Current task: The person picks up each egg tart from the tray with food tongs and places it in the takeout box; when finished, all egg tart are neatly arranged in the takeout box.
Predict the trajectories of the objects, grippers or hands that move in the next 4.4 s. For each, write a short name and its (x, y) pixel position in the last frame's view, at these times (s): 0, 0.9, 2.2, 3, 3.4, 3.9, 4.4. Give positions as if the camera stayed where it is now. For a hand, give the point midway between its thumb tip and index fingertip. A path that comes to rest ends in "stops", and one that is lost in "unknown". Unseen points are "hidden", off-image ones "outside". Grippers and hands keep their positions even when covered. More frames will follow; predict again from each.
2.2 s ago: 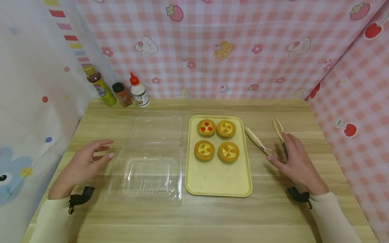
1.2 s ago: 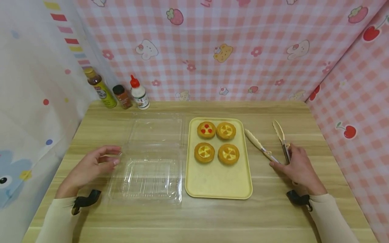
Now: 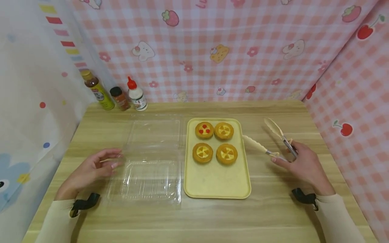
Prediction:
food tongs with cream tips: (275, 144) (260, 158) (252, 157) (229, 151) (204, 153) (178, 158) (161, 167)
egg tart with yellow fruit: (227, 154) (227, 154) (226, 150) (201, 146) (177, 152) (153, 162) (138, 173)
right hand: (275, 154) (259, 163) (254, 162) (231, 154) (209, 154) (184, 158) (169, 165)

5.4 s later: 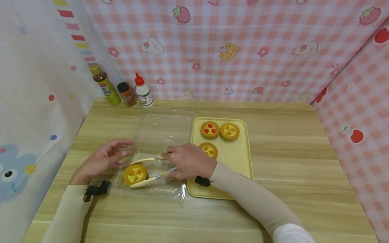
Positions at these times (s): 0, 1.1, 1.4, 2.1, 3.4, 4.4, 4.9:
food tongs with cream tips: (157, 168) (177, 153) (195, 145) (226, 148) (232, 155) (224, 150) (218, 144)
egg tart with yellow fruit: (208, 151) (208, 151) (208, 151) (208, 151) (209, 153) (198, 147) (192, 141)
right hand: (165, 166) (184, 153) (201, 147) (229, 150) (234, 157) (227, 152) (221, 147)

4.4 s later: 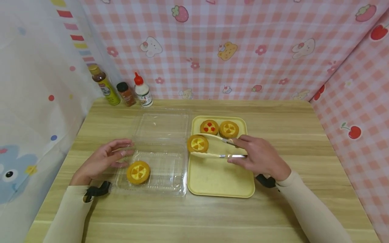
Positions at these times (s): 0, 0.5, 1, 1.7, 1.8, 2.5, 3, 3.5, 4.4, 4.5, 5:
food tongs with cream tips: (223, 148) (217, 142) (196, 147) (177, 152) (175, 153) (172, 155) (172, 154) (176, 149) (216, 135) (221, 133) (240, 133)
egg tart with yellow fruit: (198, 144) (191, 139) (170, 147) (155, 156) (154, 156) (151, 159) stops
right hand: (226, 150) (221, 145) (202, 148) (183, 153) (182, 153) (178, 154) (178, 153) (182, 149) (218, 138) (223, 137) (241, 136)

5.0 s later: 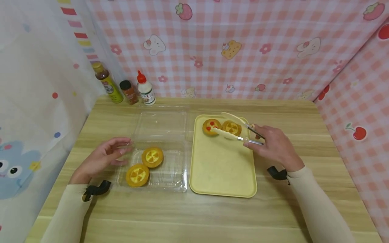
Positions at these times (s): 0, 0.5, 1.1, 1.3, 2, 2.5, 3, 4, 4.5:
food tongs with cream tips: (243, 132) (253, 135) (254, 138) (254, 138) (254, 138) (242, 139) (226, 144) (190, 165) (186, 167)
egg tart with yellow fruit: (232, 129) (232, 129) (232, 129) (232, 128) (231, 128) (216, 131) (198, 139) (162, 170) (161, 175)
right hand: (244, 136) (253, 140) (255, 142) (255, 143) (256, 142) (244, 143) (228, 147) (196, 164) (192, 166)

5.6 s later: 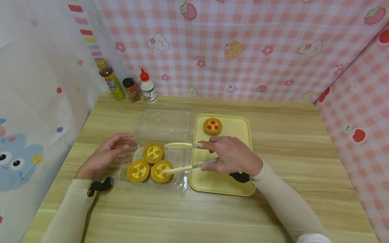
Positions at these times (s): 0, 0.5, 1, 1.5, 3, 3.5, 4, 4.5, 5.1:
food tongs with cream tips: (193, 156) (216, 138) (231, 132) (234, 132) (221, 138) (210, 145) (199, 149) (194, 150) (192, 150)
egg tart with red fruit: (213, 126) (213, 126) (213, 126) (213, 126) (195, 132) (183, 142) (174, 150) (172, 152) (171, 155)
right hand: (199, 156) (220, 141) (232, 136) (236, 135) (224, 141) (213, 148) (205, 151) (201, 153) (198, 152)

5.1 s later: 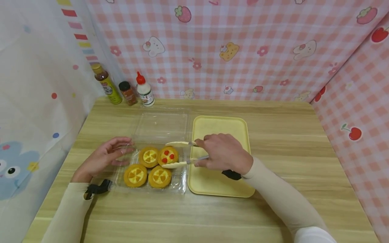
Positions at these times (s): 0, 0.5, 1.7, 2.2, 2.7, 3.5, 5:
food tongs with cream tips: (190, 153) (195, 149) (239, 129) (263, 129) (278, 133) (282, 147) (282, 148)
right hand: (195, 154) (200, 150) (241, 135) (263, 133) (276, 142) (281, 153) (264, 135)

